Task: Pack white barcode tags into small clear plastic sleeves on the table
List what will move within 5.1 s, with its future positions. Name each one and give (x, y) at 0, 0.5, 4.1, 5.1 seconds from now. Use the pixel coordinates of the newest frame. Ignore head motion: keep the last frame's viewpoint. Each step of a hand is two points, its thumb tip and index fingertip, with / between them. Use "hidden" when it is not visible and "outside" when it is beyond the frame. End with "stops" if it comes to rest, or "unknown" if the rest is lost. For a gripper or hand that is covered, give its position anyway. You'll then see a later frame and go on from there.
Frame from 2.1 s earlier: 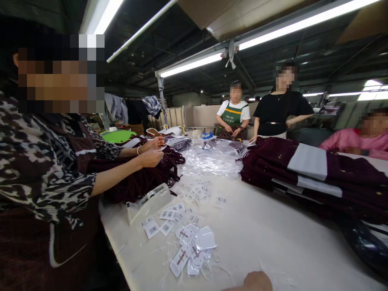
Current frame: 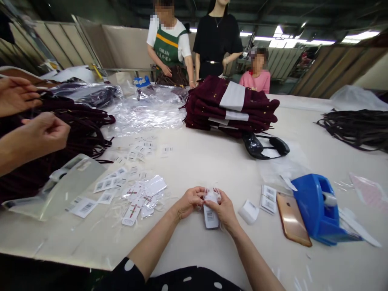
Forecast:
bunch of barcode tags in clear sleeves: (211, 212) (210, 207) (224, 202) (293, 233)
small white barcode label piece: (167, 150) (167, 150) hidden (234, 185)
left hand: (204, 204)/(208, 193) (215, 205)/(209, 197) (157, 141)/(150, 136) (241, 189)/(232, 176)
right hand: (207, 200)/(212, 189) (210, 208)/(214, 186) (220, 207)/(220, 205) (271, 224)/(271, 218)

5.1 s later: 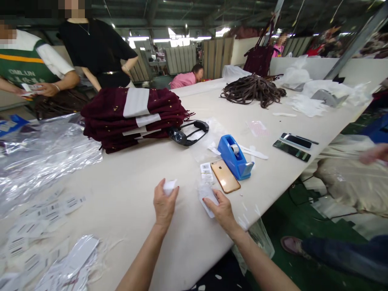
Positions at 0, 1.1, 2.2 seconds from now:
bunch of barcode tags in clear sleeves: (207, 199) (186, 192) (186, 192)
curled white barcode label strip: hidden (220, 186) (211, 184)
small white barcode label piece: (170, 187) (208, 178) hidden
left hand: (176, 186)/(165, 179) (201, 183)/(202, 173) (204, 171)/(204, 173)
right hand: (205, 198)/(207, 192) (220, 182)/(219, 180) (209, 180)/(212, 178)

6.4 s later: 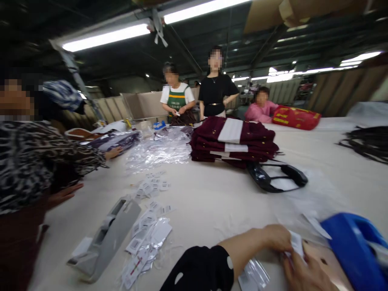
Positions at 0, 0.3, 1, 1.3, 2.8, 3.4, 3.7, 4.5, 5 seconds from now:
folded stack of barcode labels: (295, 246) (293, 243) (296, 243) (297, 240) (296, 241) (295, 242) (293, 245) (289, 252) (290, 255)
left hand: (293, 252)/(286, 250) (289, 245)/(287, 249) (288, 244)/(287, 245) (288, 243)/(287, 242) (282, 240)/(285, 242) (284, 241)/(285, 243) stops
right hand: (289, 257)/(289, 251) (294, 267)/(294, 259) (298, 259)/(295, 261) (295, 251)/(290, 252) (295, 257)/(289, 252) (293, 259)/(289, 252) (291, 267)/(286, 250) (290, 243)/(290, 241) (290, 244)/(287, 234)

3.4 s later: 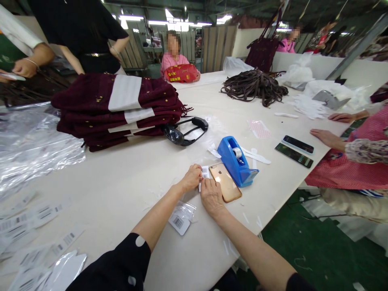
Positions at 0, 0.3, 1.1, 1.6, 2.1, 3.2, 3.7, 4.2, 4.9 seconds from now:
folded stack of barcode labels: (204, 175) (204, 178) (204, 183) (203, 186) (204, 181) (202, 178) (205, 185) (224, 173) (224, 181)
left hand: (200, 179)/(201, 179) (200, 178)/(201, 179) (200, 178)/(202, 180) (201, 178)/(201, 180) (200, 178)/(200, 181) (201, 186)/(200, 173) (205, 182)/(201, 178) (188, 184)/(185, 177) (161, 225)/(158, 219)
right hand: (206, 187)/(203, 184) (205, 193)/(201, 185) (204, 177)/(204, 175) (204, 178)/(201, 172) (203, 171)/(202, 167) (209, 181)/(207, 174) (208, 184)/(206, 181) (228, 174)/(225, 169) (188, 205)/(190, 200)

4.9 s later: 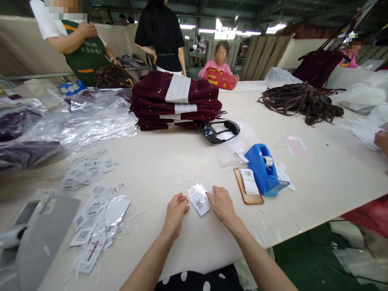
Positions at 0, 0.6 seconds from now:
left hand: (186, 200)/(184, 194) (194, 189)/(192, 182)
right hand: (211, 192)/(213, 189) (242, 182)/(249, 179)

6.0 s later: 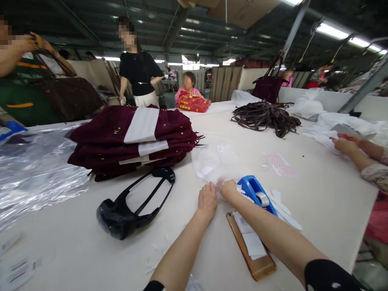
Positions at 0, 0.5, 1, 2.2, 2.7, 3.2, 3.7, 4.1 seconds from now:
bunch of barcode tags in clear sleeves: (193, 285) (193, 285) (193, 285) (193, 285) outside outside (173, 286) outside
bunch of white backing paper strips: (241, 191) (244, 198) (249, 211) (209, 226) (198, 257) stops
left hand: (210, 193)/(211, 184) (210, 193)/(212, 184) (205, 201)/(201, 185) outside/(206, 286) unknown

